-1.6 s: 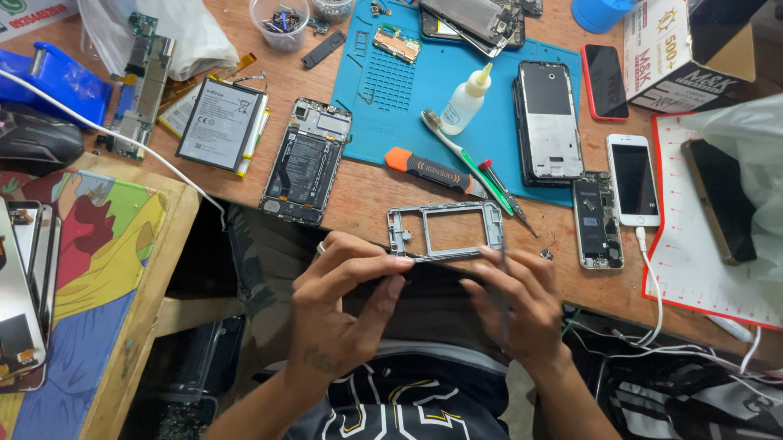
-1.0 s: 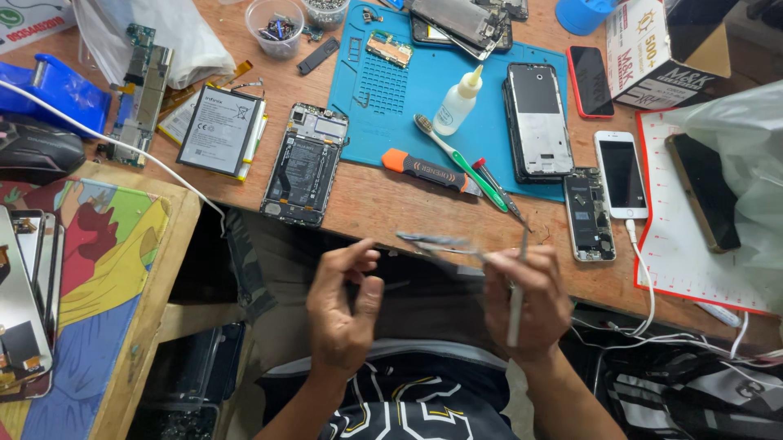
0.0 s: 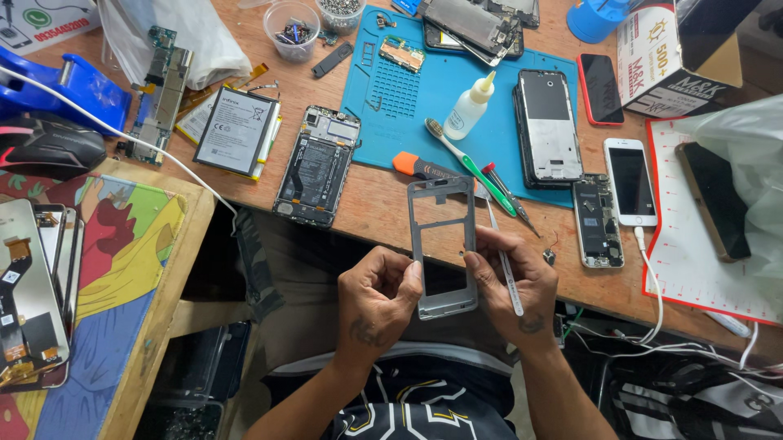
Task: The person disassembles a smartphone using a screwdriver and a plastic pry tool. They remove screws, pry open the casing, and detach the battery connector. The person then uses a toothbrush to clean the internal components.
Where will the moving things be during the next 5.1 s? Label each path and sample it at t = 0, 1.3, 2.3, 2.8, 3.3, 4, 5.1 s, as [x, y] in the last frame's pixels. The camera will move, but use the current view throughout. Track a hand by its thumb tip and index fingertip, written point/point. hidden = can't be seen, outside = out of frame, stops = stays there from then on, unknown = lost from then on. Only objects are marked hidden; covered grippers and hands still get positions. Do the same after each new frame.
gray phone midframe: [443, 247] [404, 221] [420, 228] [447, 240] [438, 252] [512, 307] [524, 318]
metal tweezers: [504, 257] [487, 323] [490, 299] [539, 303] [533, 306] [572, 353] hidden
left hand: [418, 264]/[416, 278] [388, 246]/[386, 245] [409, 256]/[413, 250] [401, 249]/[384, 216] [415, 263]/[400, 240] [487, 308]/[482, 284] [477, 305]/[470, 278]
right hand: [469, 258]/[476, 233] [458, 316]/[455, 296] [453, 279]/[472, 273] [513, 280]/[514, 266] [498, 296]/[496, 271] [511, 377]/[547, 321] [546, 291]/[549, 280]

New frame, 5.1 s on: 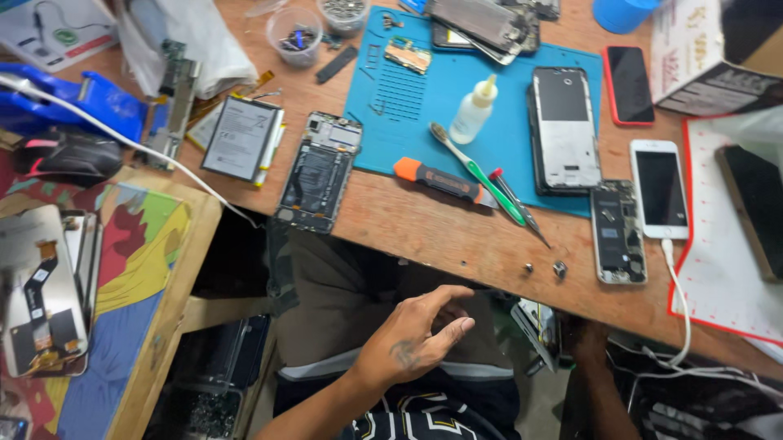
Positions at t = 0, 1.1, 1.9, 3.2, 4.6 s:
metal tweezers: hidden hidden [365, 122] [381, 126] [381, 126]
opened smartphone with black battery and flex cable: [319, 172] [325, 180] [343, 190] [344, 182] [368, 225]
red and black precision screwdriver: [517, 207] [517, 207] [517, 207] [517, 207] [462, 188]
left hand: [471, 322]/[468, 294] [287, 221]/[263, 208] [329, 239]/[316, 227] [346, 225]/[334, 187] [419, 263]/[402, 195]
right hand: [563, 304]/[567, 292] [531, 317]/[524, 305] [362, 142]/[369, 115] [517, 169]/[516, 158] [438, 194]/[471, 130]

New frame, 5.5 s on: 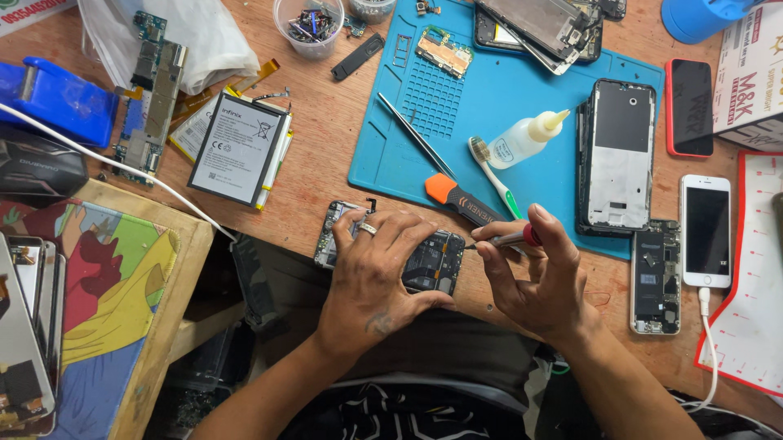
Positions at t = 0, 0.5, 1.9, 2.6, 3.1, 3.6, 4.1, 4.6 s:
red and black precision screwdriver: [504, 238] [487, 253] hidden hidden hidden [469, 223] [470, 221] [474, 216]
left hand: [456, 311]/[432, 229] [458, 317]/[436, 233] [461, 284]/[436, 229] [418, 230]/[422, 215] [421, 230]/[429, 208] [415, 220]/[429, 204] [421, 227]/[436, 210] [419, 231]/[433, 215]
right hand: [484, 250]/[535, 209] [465, 257]/[509, 229] [451, 255]/[471, 237] [453, 241]/[467, 209] [461, 238]/[477, 201] [463, 239]/[488, 205] [460, 235]/[494, 195] [463, 238]/[497, 200]

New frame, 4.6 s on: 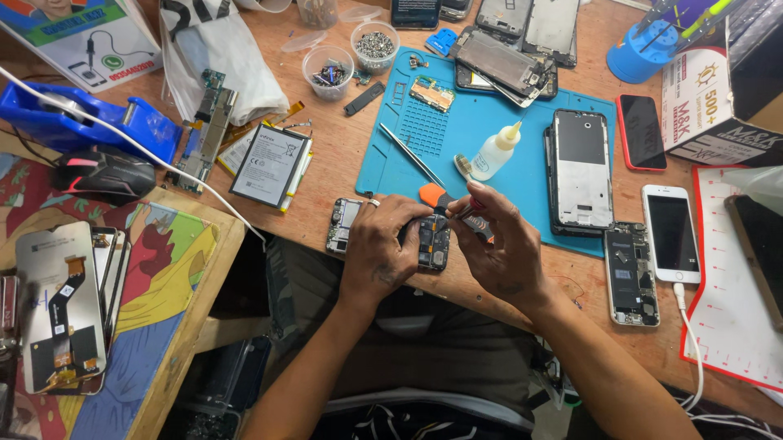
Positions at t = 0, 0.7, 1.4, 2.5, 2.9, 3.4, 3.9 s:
red and black precision screwdriver: [461, 209] [459, 212] [456, 209] [460, 210] [469, 206] [480, 207] [490, 204]
left hand: [417, 224]/[428, 211] [413, 221]/[426, 210] [412, 221]/[426, 210] [420, 231]/[433, 221] [439, 238]/[436, 228] [440, 230]/[436, 228] [401, 69]/[384, 77]
right hand: [453, 227]/[472, 184] [450, 224]/[473, 185] [443, 219]/[467, 180] [449, 223]/[467, 182] [460, 219]/[488, 177] [466, 216]/[498, 176] [478, 215]/[512, 177]

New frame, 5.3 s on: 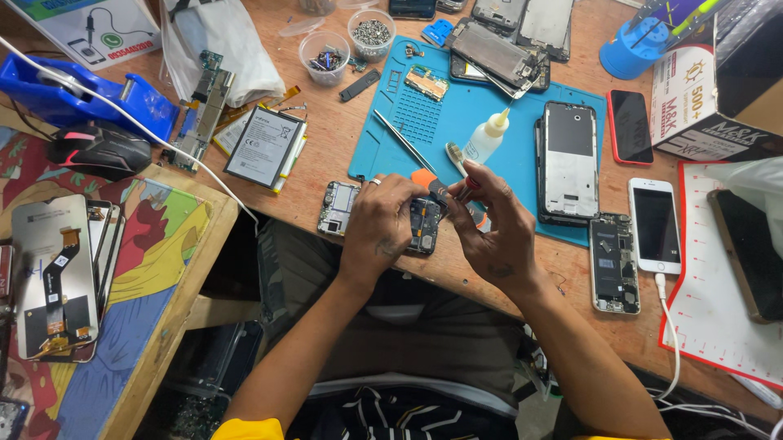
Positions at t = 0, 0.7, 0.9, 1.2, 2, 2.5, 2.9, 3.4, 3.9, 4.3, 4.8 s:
red and black precision screwdriver: [455, 196] [447, 203] [450, 199] [445, 202] [453, 203] [452, 200] [466, 196] [477, 194] [473, 196] [469, 197] [452, 209]
left hand: [408, 200]/[424, 193] [410, 201]/[423, 194] [412, 199]/[427, 194] [412, 199]/[425, 192] [411, 200]/[426, 194] [409, 201]/[425, 196] [428, 219]/[433, 206] [425, 194]/[427, 187] [375, 23]/[379, 18] [403, 107]/[414, 96] [406, 202]/[422, 193]
right hand: [450, 204]/[467, 162] [435, 214]/[454, 178] [446, 211]/[456, 175] [436, 222]/[446, 187] [448, 209]/[457, 176] [447, 212]/[460, 173] [462, 206]/[479, 169] [474, 203]/[499, 168] [469, 204]/[489, 170] [466, 203]/[484, 169] [450, 211]/[459, 182]

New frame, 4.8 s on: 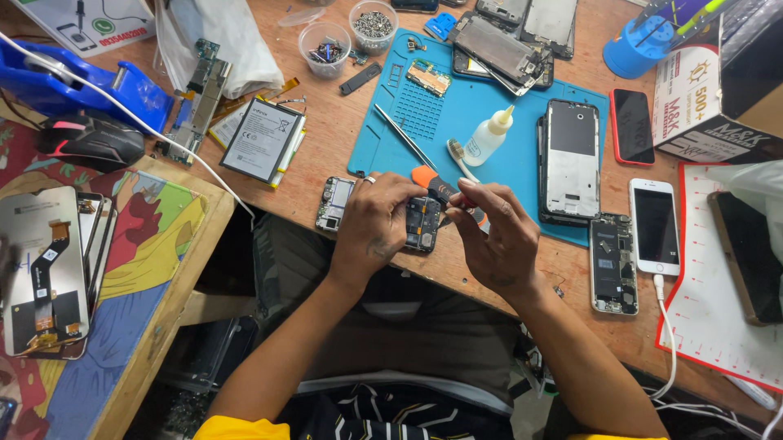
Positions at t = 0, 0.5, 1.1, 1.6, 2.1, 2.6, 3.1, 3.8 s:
red and black precision screwdriver: [454, 209] [448, 208] [435, 216] [444, 206] [440, 200] [467, 200] [474, 196] [475, 194]
left hand: [406, 200]/[423, 191] [403, 203]/[423, 192] [402, 205]/[423, 194] [405, 203]/[426, 191] [401, 202]/[424, 191] [424, 223]/[430, 205] [429, 210]/[428, 203] [378, 16]/outside
right hand: [452, 211]/[463, 181] [441, 214]/[455, 186] [433, 228]/[438, 198] [445, 218]/[442, 190] [444, 214]/[449, 179] [464, 207]/[482, 170] [474, 203]/[494, 170] [473, 202]/[489, 171]

